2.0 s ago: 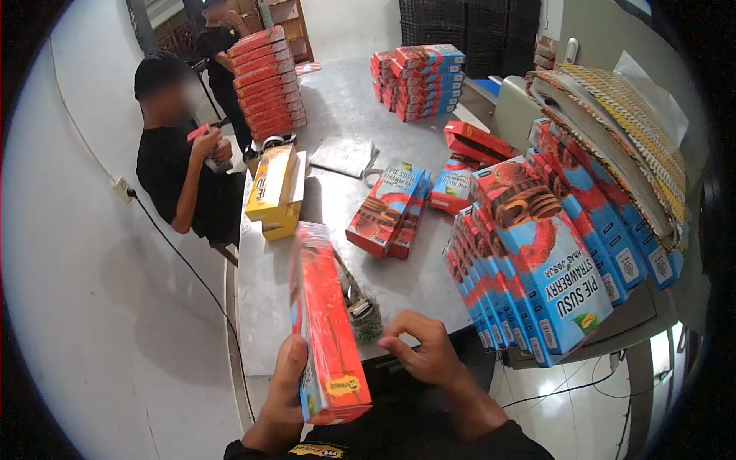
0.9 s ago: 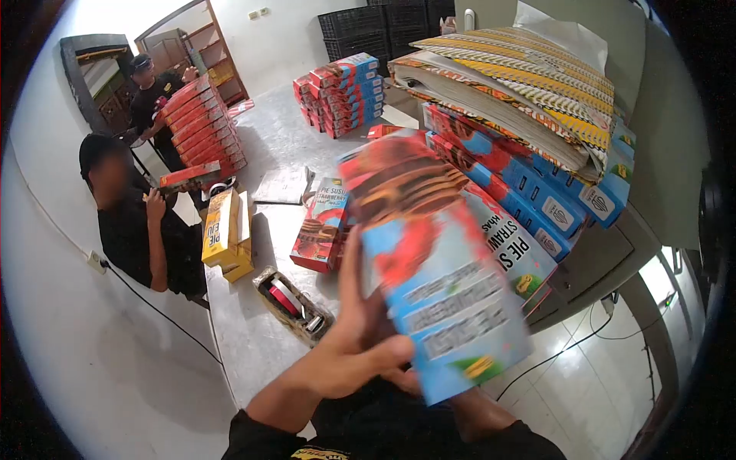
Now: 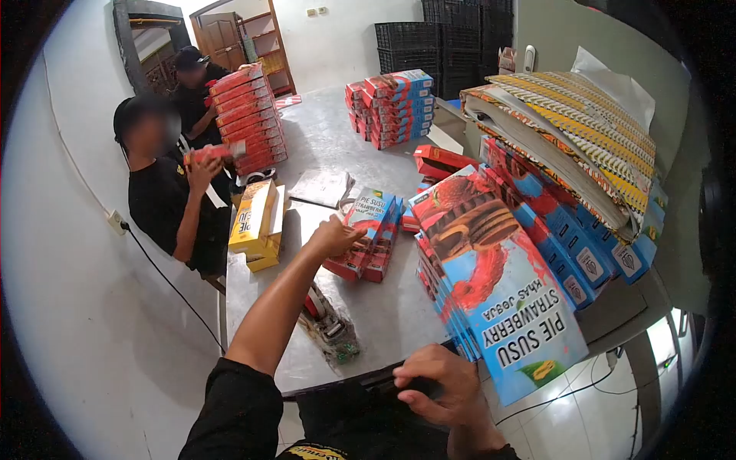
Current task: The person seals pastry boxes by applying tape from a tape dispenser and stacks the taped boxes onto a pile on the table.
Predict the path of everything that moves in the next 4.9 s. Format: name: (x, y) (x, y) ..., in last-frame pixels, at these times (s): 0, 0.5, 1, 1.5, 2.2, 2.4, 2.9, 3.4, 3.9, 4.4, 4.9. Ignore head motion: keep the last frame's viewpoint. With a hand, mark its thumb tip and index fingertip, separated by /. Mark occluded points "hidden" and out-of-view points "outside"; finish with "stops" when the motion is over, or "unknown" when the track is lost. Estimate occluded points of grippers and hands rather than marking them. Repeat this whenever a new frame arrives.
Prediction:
red and blue strawberry pie box: (361, 230) (359, 224) (333, 252) (343, 309) (327, 403) (316, 409) (309, 409) (306, 412) (318, 429) (295, 364) (317, 398)
left hand: (355, 226)/(332, 216) (363, 231)/(357, 241) (333, 300)/(355, 274) (355, 406)/(372, 369) (316, 426)/(312, 374) (301, 430)/(299, 379) (292, 428)/(289, 381) (291, 428)/(291, 382) (298, 439)/(311, 398) (282, 370)/(283, 340) (271, 419)/(321, 388)
right hand: (394, 395)/(400, 368) (444, 341)/(469, 273) (400, 354)/(429, 296) (412, 348)/(439, 287) (369, 375)/(367, 326) (351, 340)/(354, 321) (329, 335)/(337, 333) (331, 335)/(340, 306) (348, 413)/(318, 374) (318, 399)/(317, 386) (335, 327)/(346, 323)

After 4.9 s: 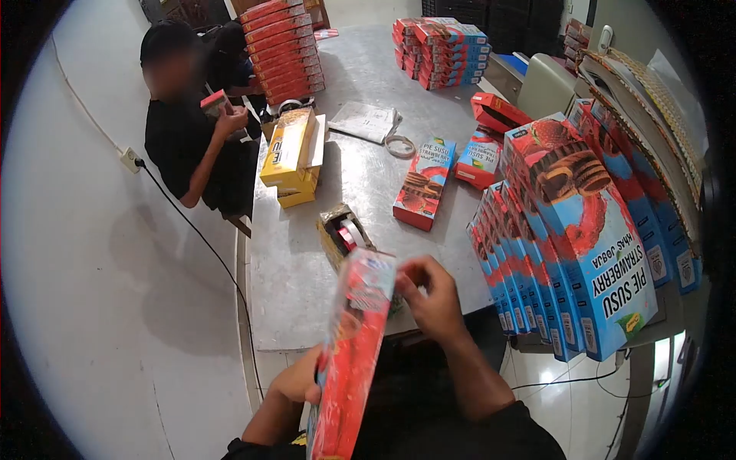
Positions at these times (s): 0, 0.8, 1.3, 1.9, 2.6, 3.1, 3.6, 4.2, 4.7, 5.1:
red and blue strawberry pie box: (351, 356) (335, 281) (476, 327) (626, 221) (625, 225) (615, 231) (612, 241) stops
left hand: (314, 394)/(361, 348) (305, 287)/(335, 266) (453, 391)/(431, 266) (624, 252)/(622, 158) (612, 269)/(629, 186) (576, 294)/(589, 172) unknown
right hand: (391, 282)/(400, 276) (386, 351)/(403, 338) (450, 387)/(460, 341) (394, 393)/(377, 364) (397, 363)/(393, 333) (396, 363)/(392, 334) (395, 365)/(391, 336) (388, 368)/(385, 343) (515, 344)/(553, 334) (499, 332)/(547, 314)

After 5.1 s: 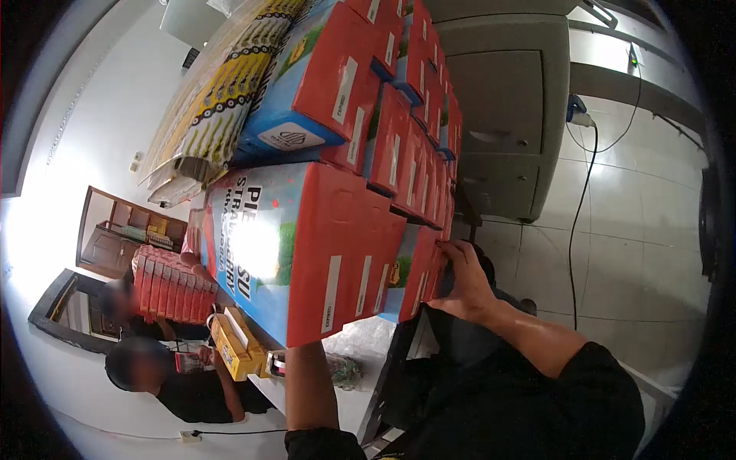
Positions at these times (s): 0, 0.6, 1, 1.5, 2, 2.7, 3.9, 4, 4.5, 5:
red and blue strawberry pie box: (264, 298) (264, 298) (264, 298) (264, 298) hidden hidden (307, 269) (305, 271) (305, 278) (292, 269)
right hand: (426, 304)/(442, 242) (424, 316)/(445, 254) (433, 312)/(438, 265) (455, 329)/(465, 281) (448, 321)/(484, 206) (382, 335)/(428, 222) (392, 405)/(375, 396) (386, 403)/(370, 393) (381, 402)/(364, 389) (378, 403)/(366, 388)

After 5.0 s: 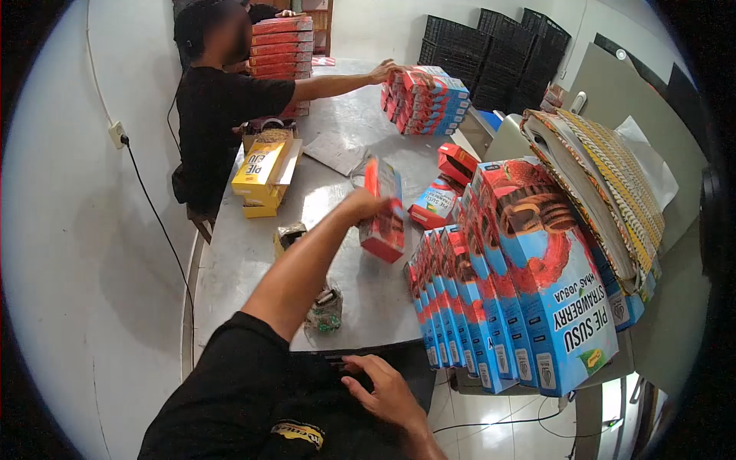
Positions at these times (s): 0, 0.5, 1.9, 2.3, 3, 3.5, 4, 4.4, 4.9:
red and blue strawberry pie box: (382, 209) (321, 319) (302, 407) (285, 394) (296, 405) (305, 405) (316, 387) (296, 328) (311, 363)
left hand: (395, 198)/(383, 207) (312, 402)/(312, 383) (299, 418)/(315, 382) (272, 403)/(296, 369) (281, 418)/(315, 378) (283, 420)/(325, 382) (269, 389)/(334, 377) (298, 323)/(296, 299) (266, 381)/(318, 363)
right hand: (345, 381)/(349, 359) (382, 343)/(403, 312) (315, 293)/(331, 272) (339, 327)/(354, 297) (336, 390)/(320, 347) (342, 386)/(330, 346) (329, 341)/(329, 298) (313, 355)/(315, 345) (323, 329)/(333, 316)

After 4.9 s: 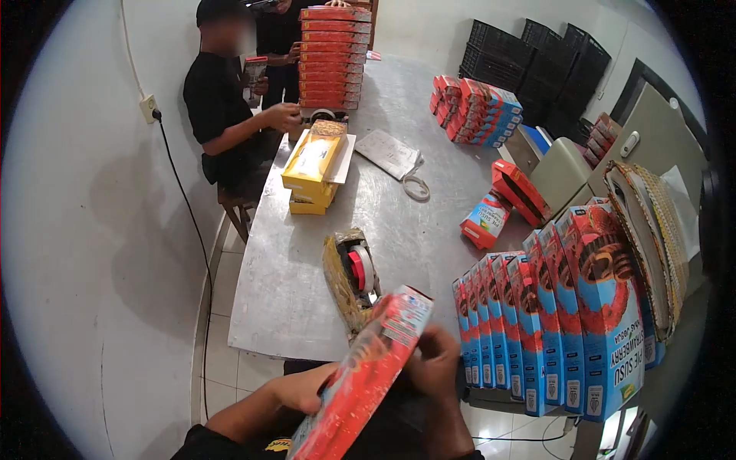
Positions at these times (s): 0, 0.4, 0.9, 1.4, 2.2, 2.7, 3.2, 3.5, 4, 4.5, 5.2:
red and blue strawberry pie box: (362, 379) (303, 282) (320, 277) (380, 371) (634, 340) (638, 336) (630, 342) (631, 363) stops
yellow patterned ledger book: (650, 244) (650, 244) (650, 244) (650, 244) (650, 244) (659, 234) (659, 255) (644, 262) (653, 248) (655, 253) (656, 258)
left hand: (331, 408)/(373, 382) (282, 286)/(313, 272) (307, 274)/(316, 256) (371, 377)/(385, 349) (638, 396)/(637, 242) (650, 384)/(647, 307) (641, 347)/(650, 254) (521, 288)/(502, 251) (508, 323)/(499, 300) unknown
right hand: (386, 350)/(395, 335) (380, 310)/(384, 306) (364, 364)/(374, 353) (375, 456)/(395, 435) unknown

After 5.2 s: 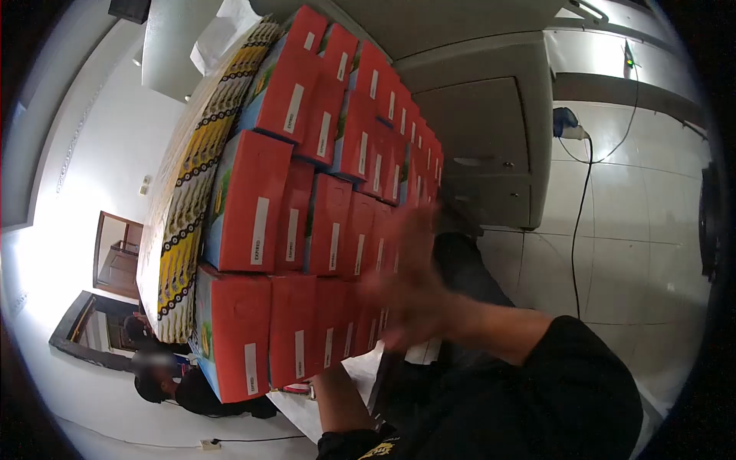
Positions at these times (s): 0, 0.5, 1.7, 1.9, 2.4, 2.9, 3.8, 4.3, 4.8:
right hand: (377, 338)/(353, 259) (416, 165)/(428, 114) (444, 289)/(449, 250) (447, 328)/(444, 300) (449, 319)/(446, 291) (444, 320)/(443, 294) (438, 319)/(438, 294) (437, 320)/(436, 297) (435, 325)/(431, 298)

